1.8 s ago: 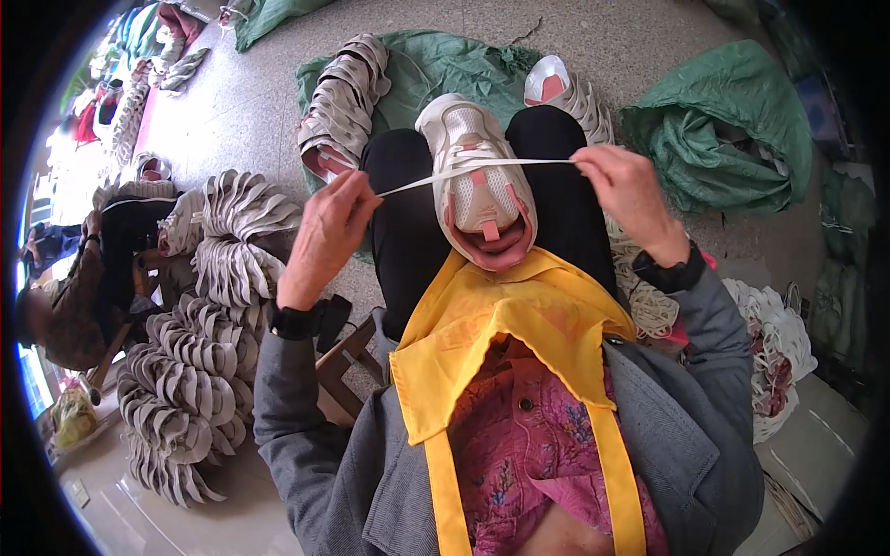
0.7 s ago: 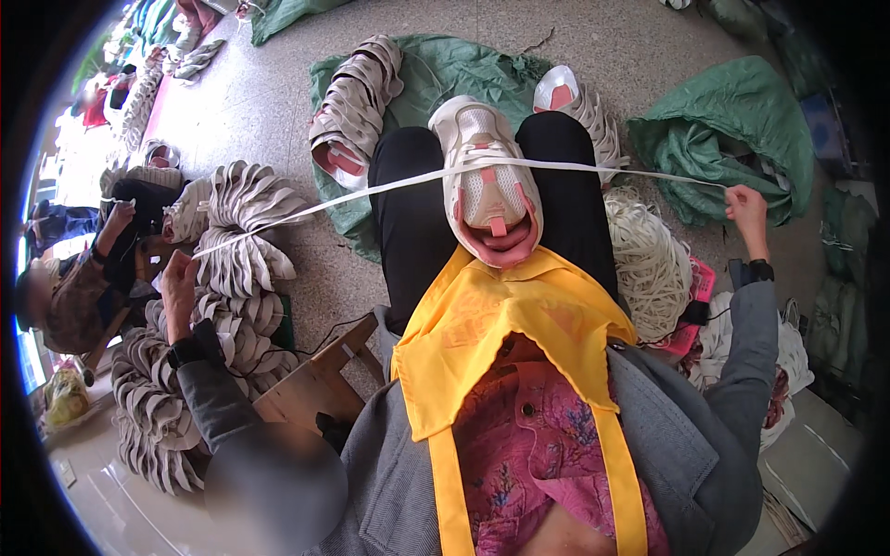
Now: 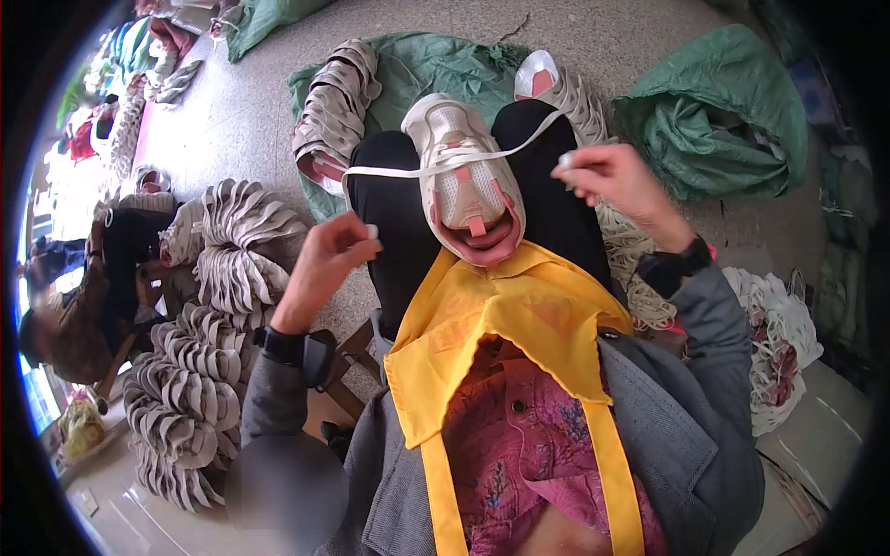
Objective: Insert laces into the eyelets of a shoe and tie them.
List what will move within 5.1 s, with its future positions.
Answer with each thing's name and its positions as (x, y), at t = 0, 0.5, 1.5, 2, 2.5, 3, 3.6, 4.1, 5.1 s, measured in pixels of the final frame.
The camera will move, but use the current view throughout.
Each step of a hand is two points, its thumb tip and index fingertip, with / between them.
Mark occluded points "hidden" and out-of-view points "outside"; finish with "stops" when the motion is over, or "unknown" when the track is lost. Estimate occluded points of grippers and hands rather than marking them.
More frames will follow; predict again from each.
white flat shoelace: (460, 158) (456, 157) (468, 155) (472, 154) (473, 151) (467, 151) (467, 151) (466, 150) (441, 154)
left hand: (372, 243)/(364, 247) (416, 183)/(408, 189) (413, 167)/(408, 175) (424, 172)/(414, 174) (437, 168)/(431, 168) (430, 171)/(422, 173) (439, 192)/(426, 172) (431, 182)/(426, 169) (433, 190)/(421, 171)
right hand: (568, 172)/(559, 173) (502, 149)/(496, 143) (498, 156)/(500, 149) (500, 155)/(504, 149) (499, 154)/(503, 148) (500, 156)/(505, 141) (506, 167)/(505, 155) (502, 176)/(497, 166) (443, 180)/(442, 172)

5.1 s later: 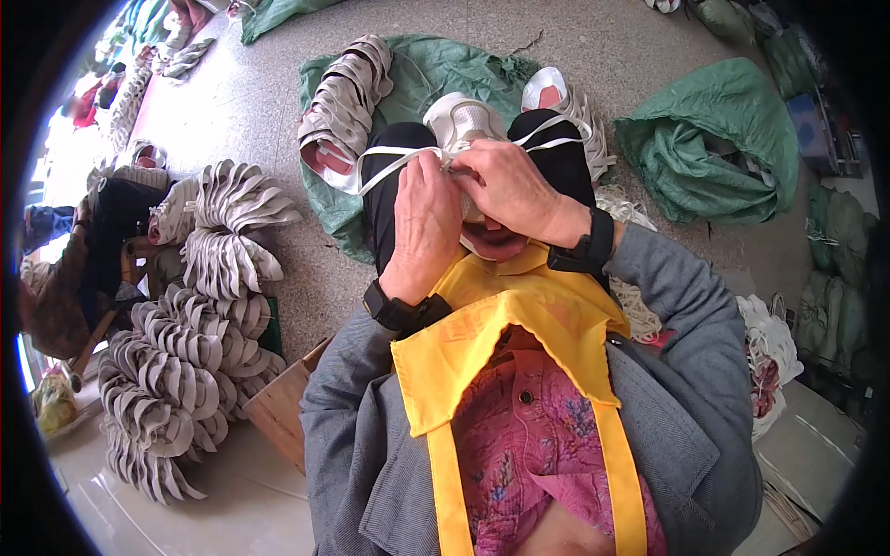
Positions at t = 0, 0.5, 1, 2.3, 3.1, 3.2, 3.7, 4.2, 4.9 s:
white flat shoelace: (453, 153) (438, 150) (482, 157) (474, 168) (477, 172) (477, 172) (477, 176) (471, 185) (468, 169)
left hand: (448, 184)/(439, 164) (451, 182)/(444, 170) (452, 175)/(447, 167) (204, 241)/(200, 244) (283, 249)/(279, 246) (331, 222)/(327, 211) (447, 207)/(436, 205) (437, 195)/(435, 187) (442, 194)/(436, 194)
right hand: (459, 175)/(459, 167) (453, 178)/(454, 164) (533, 169)/(542, 175) (711, 183)/(713, 196) (659, 184)/(652, 186) (618, 176)/(613, 173) (529, 184)/(526, 172) (534, 227)/(527, 230) (535, 104)/(537, 108)

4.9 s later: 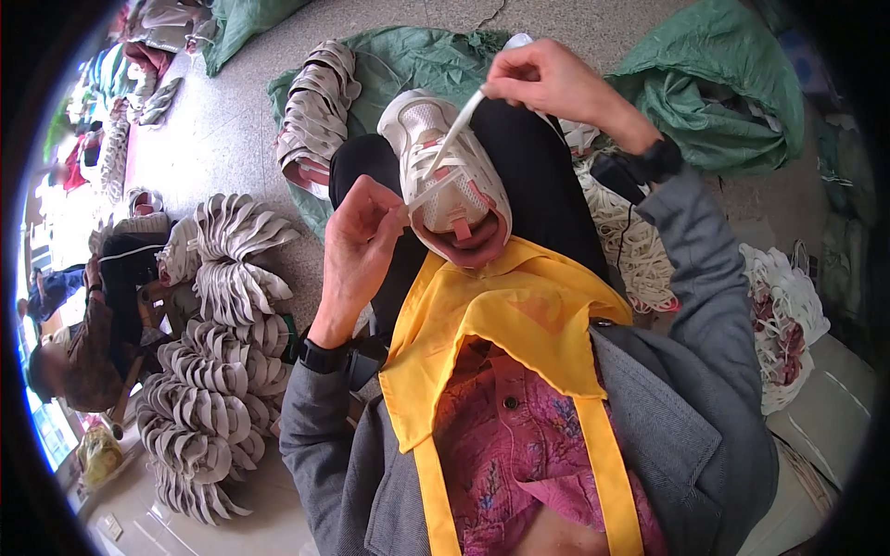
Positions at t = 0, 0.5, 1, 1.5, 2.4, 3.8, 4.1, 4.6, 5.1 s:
white flat shoelace: (441, 165) (446, 170) (452, 166) (448, 160) (455, 152) (461, 145) (458, 146) (453, 145) (444, 155)
left hand: (404, 209)/(397, 210) (388, 209)/(378, 210) (427, 202)/(420, 202) (443, 205)/(431, 200) (427, 172)/(418, 168) (428, 168)/(421, 162) (427, 182)/(424, 173) (430, 180)/(424, 172) (393, 177)/(386, 175)
right hand: (489, 87)/(493, 91) (471, 153)/(494, 165) (585, 112)/(604, 142) (463, 193)/(458, 180) (473, 168)/(479, 167) (460, 160)/(464, 165) (450, 164)/(456, 171) (462, 166)/(466, 165) (468, 156)/(472, 150)

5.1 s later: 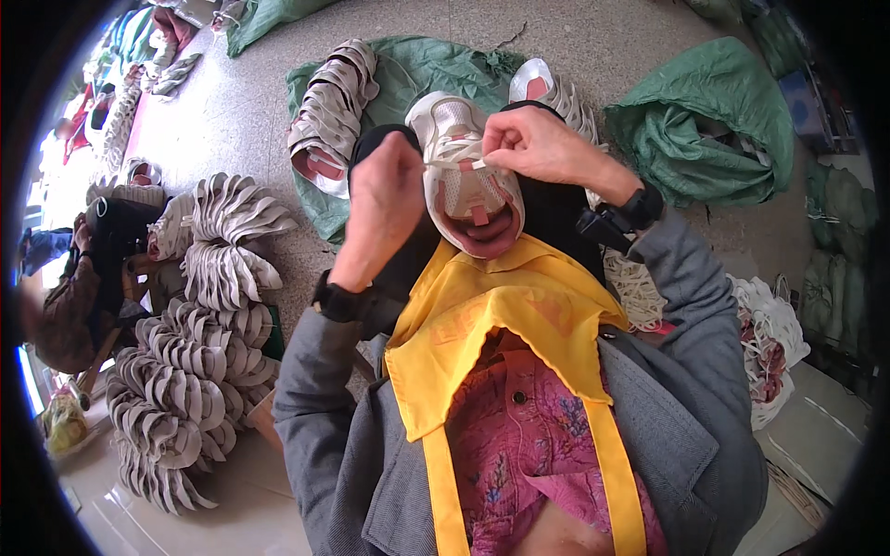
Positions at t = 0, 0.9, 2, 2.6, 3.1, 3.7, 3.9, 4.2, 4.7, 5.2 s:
left hand: (416, 167)/(410, 163) (253, 235)/(246, 228) (328, 131)/(322, 160) (409, 175)/(410, 158) (431, 184)/(426, 181) (440, 176)/(429, 174) (443, 176)/(435, 173) (443, 173)/(434, 171) (455, 169)/(448, 165) (459, 164)/(445, 165)
right hand: (488, 157)/(492, 153) (494, 145)/(495, 140) (561, 161)/(551, 161) (479, 189)/(479, 181) (492, 217)/(490, 193) (484, 215)/(487, 208) stops

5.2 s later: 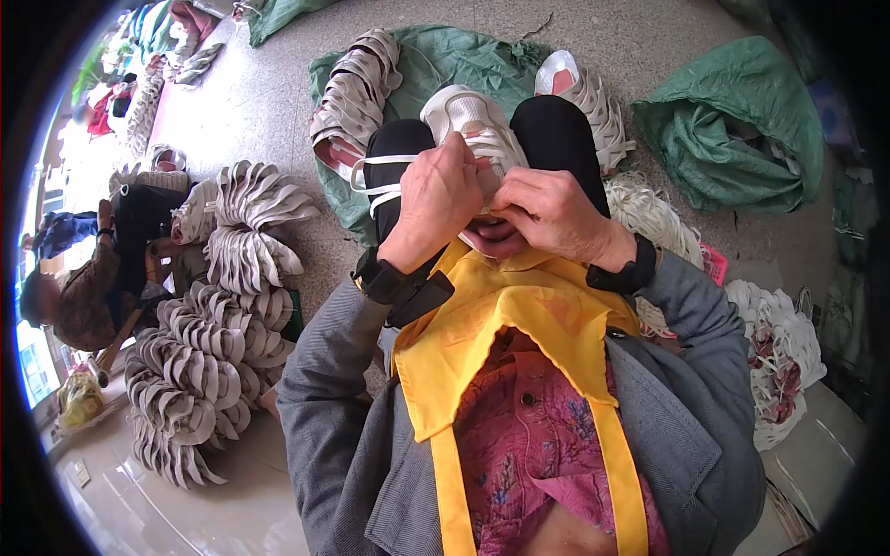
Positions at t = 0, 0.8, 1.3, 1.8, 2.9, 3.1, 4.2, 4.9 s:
left hand: (475, 161)/(461, 161) (469, 162)/(459, 158) (423, 169)/(417, 158) (326, 130)/(327, 119) (421, 184)/(413, 185) (410, 187)/(400, 186) (220, 231)/(214, 236) (203, 153)/(201, 155)
right hand: (500, 212)/(504, 205) (493, 155)/(496, 147) (550, 143)/(557, 149) (559, 119)/(549, 123) (540, 165)/(534, 146) (543, 160)/(542, 152) (717, 168)/(711, 160) (660, 125)/(662, 133)

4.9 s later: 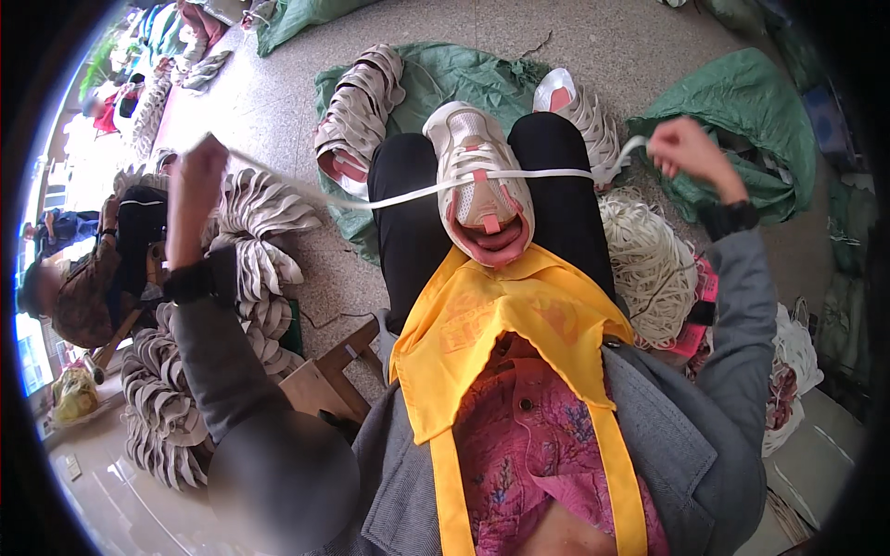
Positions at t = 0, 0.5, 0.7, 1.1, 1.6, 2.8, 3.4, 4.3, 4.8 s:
left hand: (210, 158)/(207, 159) (416, 228)/(406, 230) (432, 203)/(420, 208) (433, 199)/(421, 202) (434, 189)/(422, 191) (445, 190)/(426, 195) (459, 209)/(436, 192) (450, 208)/(447, 186) (454, 194)/(443, 186)
right hand: (652, 139)/(654, 147) (564, 181)/(554, 180) (532, 171)/(523, 166) (521, 174)/(518, 168) (514, 180)/(513, 171) (513, 180)/(527, 171) (517, 197)/(519, 178) (512, 191)/(508, 178) (503, 186)/(496, 173)

